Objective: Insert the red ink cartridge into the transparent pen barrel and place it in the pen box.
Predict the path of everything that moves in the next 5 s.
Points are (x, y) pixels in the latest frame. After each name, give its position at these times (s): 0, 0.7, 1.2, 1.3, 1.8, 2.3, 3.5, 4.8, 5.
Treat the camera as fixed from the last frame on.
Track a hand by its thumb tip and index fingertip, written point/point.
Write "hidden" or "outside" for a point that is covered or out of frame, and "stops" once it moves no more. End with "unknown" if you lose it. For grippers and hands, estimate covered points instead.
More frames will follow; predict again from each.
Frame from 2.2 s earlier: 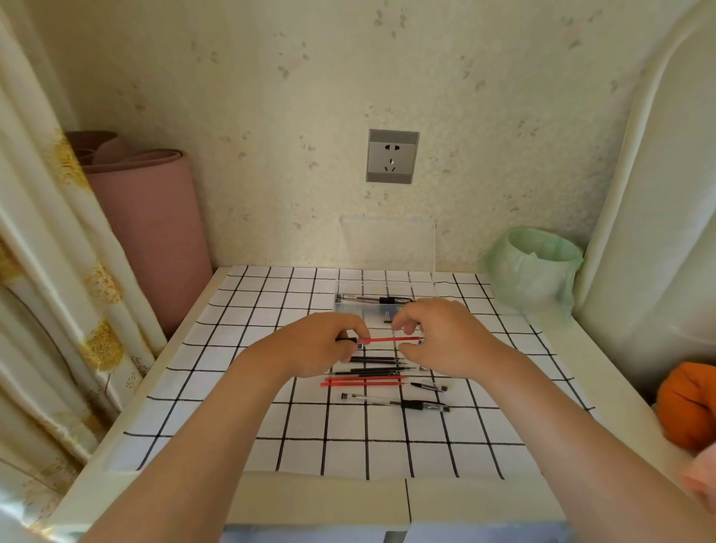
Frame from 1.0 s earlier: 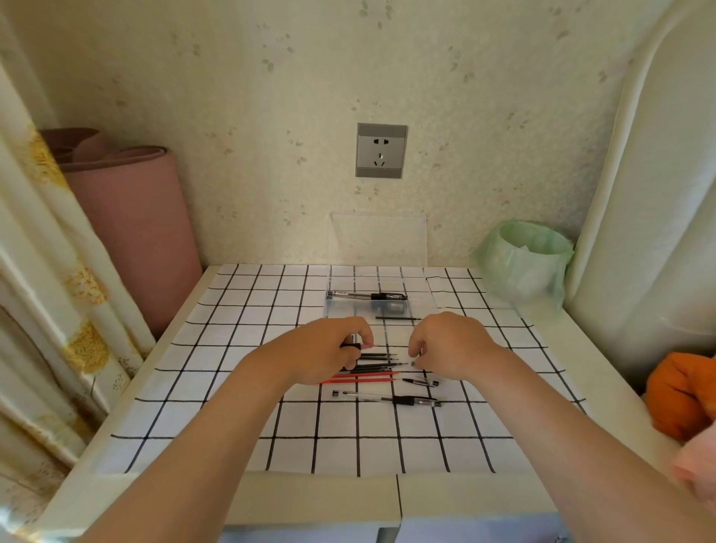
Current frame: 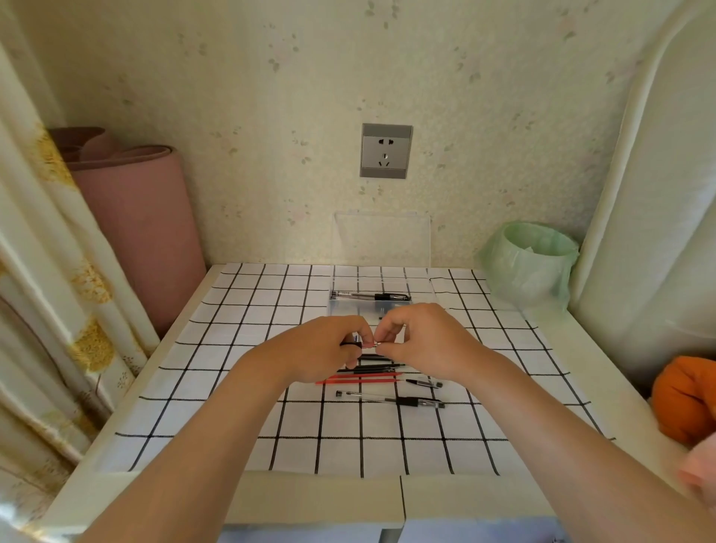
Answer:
clear pen with black grip (red ink): (349, 343) (350, 343) (350, 344) (350, 344) (352, 344) (354, 345) (356, 347) (366, 298) (367, 282)
clear pen cap with black clip: (424, 383) (424, 383) (424, 383) (424, 383) (424, 383) (424, 383) (384, 347) hidden hidden
left hand: (359, 345)/(374, 345) (363, 349)/(364, 349) (362, 353)/(366, 350) (363, 352)/(366, 350) (362, 352)/(367, 349) (365, 351)/(370, 351) (365, 353)/(369, 354) (338, 308)/(337, 276) (333, 308)/(319, 277)
right hand: (376, 349)/(373, 344) (368, 344)/(366, 346) (365, 349)/(366, 348) (367, 356)/(367, 345) (369, 351)/(372, 349) (372, 350)/(374, 349) (382, 355)/(378, 347) (392, 302)/(386, 296) (398, 281)/(394, 288)

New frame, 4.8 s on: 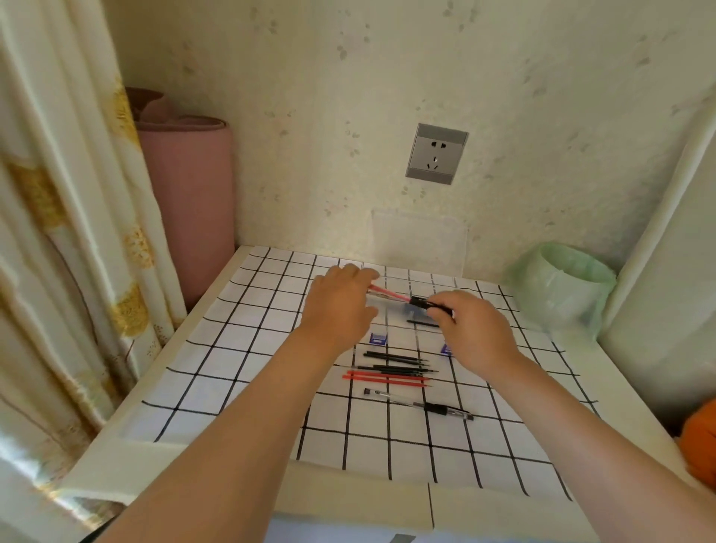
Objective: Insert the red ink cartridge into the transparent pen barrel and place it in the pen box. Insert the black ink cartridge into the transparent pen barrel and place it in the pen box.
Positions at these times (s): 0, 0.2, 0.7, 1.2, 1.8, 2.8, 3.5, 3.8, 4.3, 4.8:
clear pen with black grip (red ink): (405, 299) (403, 283) (395, 297) (401, 299) stops
clear pen with black grip (black ink): (417, 404) (417, 404) (417, 404) (417, 404) (418, 403) (403, 354) (400, 353) (390, 354) (393, 356) (398, 352)
clear pen cap with black clip: hidden hidden hidden hidden hidden hidden (431, 359) (452, 369) (457, 392) (459, 392)
left hand: (376, 305)/(378, 273) (369, 304)/(357, 271) (376, 326)/(362, 303) (399, 350)/(401, 342) (411, 398)/(416, 398) (406, 358)/(408, 363) (401, 355)/(402, 358) (388, 352)/(392, 352) (398, 360)/(399, 358) (407, 361)/(406, 355)
right hand: (432, 306)/(424, 300) (435, 286)/(430, 292) (419, 295)/(410, 297) (425, 345)/(419, 350) (434, 405)/(425, 397) (414, 357)/(425, 376) (408, 356)/(407, 359) (456, 368)/(430, 371) (453, 390)/(431, 370) (429, 357)/(420, 364)

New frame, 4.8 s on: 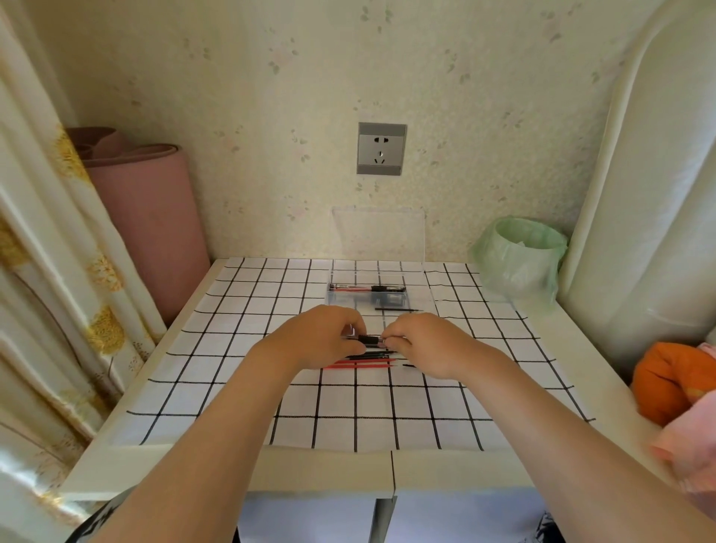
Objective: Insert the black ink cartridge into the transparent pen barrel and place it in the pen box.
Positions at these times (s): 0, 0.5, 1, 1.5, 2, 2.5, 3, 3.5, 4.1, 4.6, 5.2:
clear pen with black grip (black ink): (360, 338) (362, 339) (362, 334) (364, 334) (357, 335) (304, 321) (347, 326) (351, 341) (342, 323) (340, 309) (339, 303)
small silver pen tip: (383, 340) (384, 341) (381, 335) (380, 334) (388, 332) hidden hidden hidden (415, 352) stops
half-full black ink cartridge: (393, 309) (393, 309) (393, 309) (393, 309) (393, 309) (393, 309) (393, 309) (393, 309) (393, 309) (391, 309) (381, 298)
left hand: (365, 345)/(365, 339) (362, 337)/(363, 343) (359, 328)/(360, 344) (366, 328)/(363, 343) (353, 328)/(354, 347) (314, 328)/(309, 324) (353, 331)/(355, 328) (352, 343)/(354, 340) (352, 328)/(351, 319) (346, 310)/(352, 307) (343, 301)/(345, 309)
right hand: (387, 338)/(381, 346) (375, 350)/(376, 330) (379, 338)/(374, 327) (377, 336)/(373, 329) (384, 338)/(385, 332) (399, 334)/(400, 336) (384, 338)/(386, 335) (410, 347)/(413, 348) (395, 308)/(389, 307) (399, 307)/(394, 312) (384, 298)/(381, 299)

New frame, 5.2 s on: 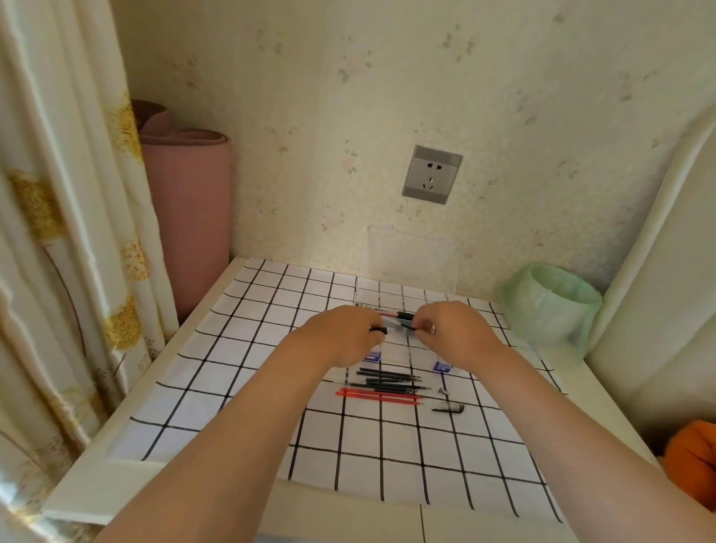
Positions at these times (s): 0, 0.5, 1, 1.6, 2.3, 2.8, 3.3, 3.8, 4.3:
clear pen with black grip (black ink): (375, 329) (371, 339) (376, 338) (385, 339) (386, 353) (392, 358) stops
small silver pen tip: (443, 391) (443, 391) (443, 391) (443, 391) hidden hidden (442, 390) (420, 367) (410, 366)
half-full black ink cartridge: (409, 327) (419, 345) (427, 350) (431, 351) (420, 357) (411, 362) hidden hidden hidden
left hand: (382, 328)/(380, 335) (380, 338)/(391, 337) (384, 335)/(398, 344) (386, 333)/(401, 347) (397, 354)/(413, 354) (402, 361)/(412, 353) (399, 362)/(414, 366) (398, 361)/(411, 365) (405, 365)/(413, 363)
right hand: (418, 329)/(413, 329) (428, 348)/(417, 342) (439, 351)/(427, 348) (445, 351)/(430, 345) (419, 362)/(414, 345) (417, 375)/(406, 354) (446, 385)/(439, 380) (423, 369)/(421, 363) (413, 370)/(413, 365)

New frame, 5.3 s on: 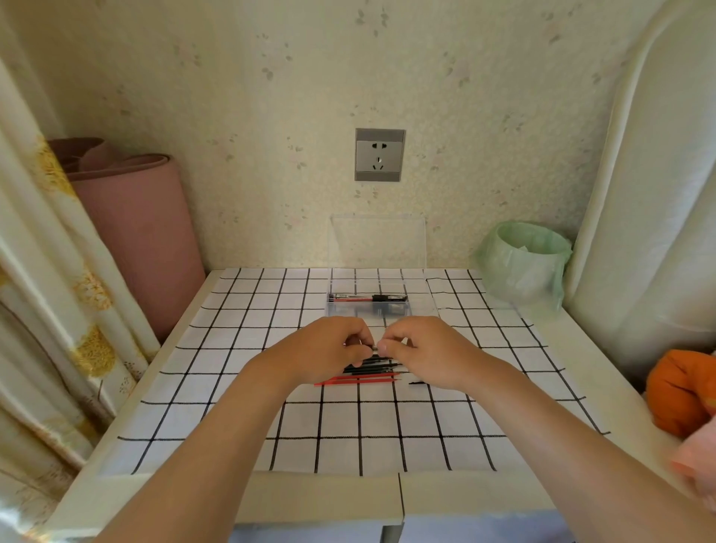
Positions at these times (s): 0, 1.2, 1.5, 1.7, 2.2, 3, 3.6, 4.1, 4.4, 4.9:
clear pen with black grip (black ink): (356, 343) (356, 342) (356, 343) (354, 342) (361, 350) (360, 346) (358, 344) (359, 330) (350, 334) (376, 286)
clear pen cap with black clip: (420, 382) (420, 382) (420, 382) (420, 382) (417, 377) (384, 348) (388, 346) hidden hidden hidden
left hand: (372, 347)/(375, 351) (371, 350)/(375, 349) (372, 348)/(376, 352) (368, 346)/(372, 349) (368, 352)/(371, 355) (372, 350)/(375, 358) (357, 346)/(365, 357) (350, 333)/(358, 332) (340, 334)/(347, 332) (333, 324)/(323, 291)
right hand: (379, 343)/(378, 349) (379, 345)/(378, 350) (378, 347)/(376, 352) (393, 347)/(387, 344) (411, 379)/(407, 370) (374, 358)/(372, 341) (374, 347)/(378, 363) (377, 328)/(365, 326) (367, 335)/(359, 333) (405, 283)/(397, 287)

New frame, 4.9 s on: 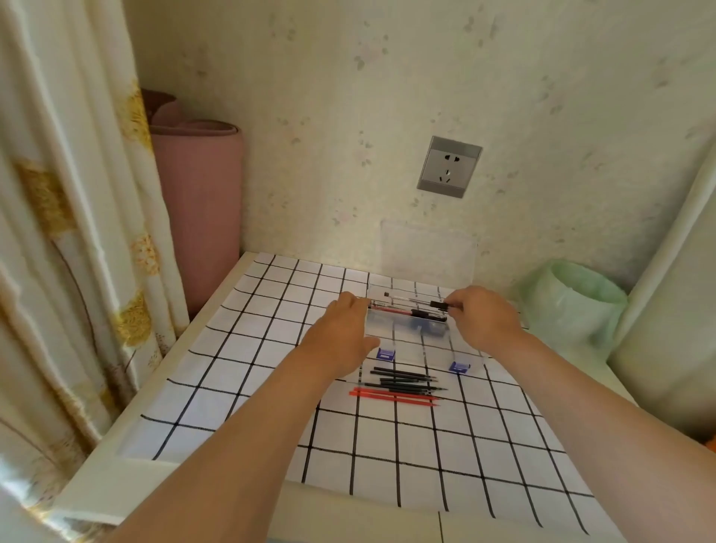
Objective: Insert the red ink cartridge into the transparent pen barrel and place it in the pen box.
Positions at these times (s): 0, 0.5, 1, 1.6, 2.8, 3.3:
clear pen with black grip (black ink): (421, 301) (407, 307) stops
bunch of red and black ink cartridges: (398, 386) (398, 386) (398, 386) (381, 385) (389, 392) (409, 322)
left hand: (379, 334)/(371, 297) (380, 335)/(374, 312) (376, 344)/(376, 337) (358, 386)/(368, 350) (389, 386)/(383, 379) (403, 337)/(405, 300)
right hand: (453, 304)/(443, 306) (434, 308)/(421, 305) (418, 343)/(405, 338) (399, 386)/(387, 367) (408, 384)/(401, 375) (444, 327)/(434, 322)

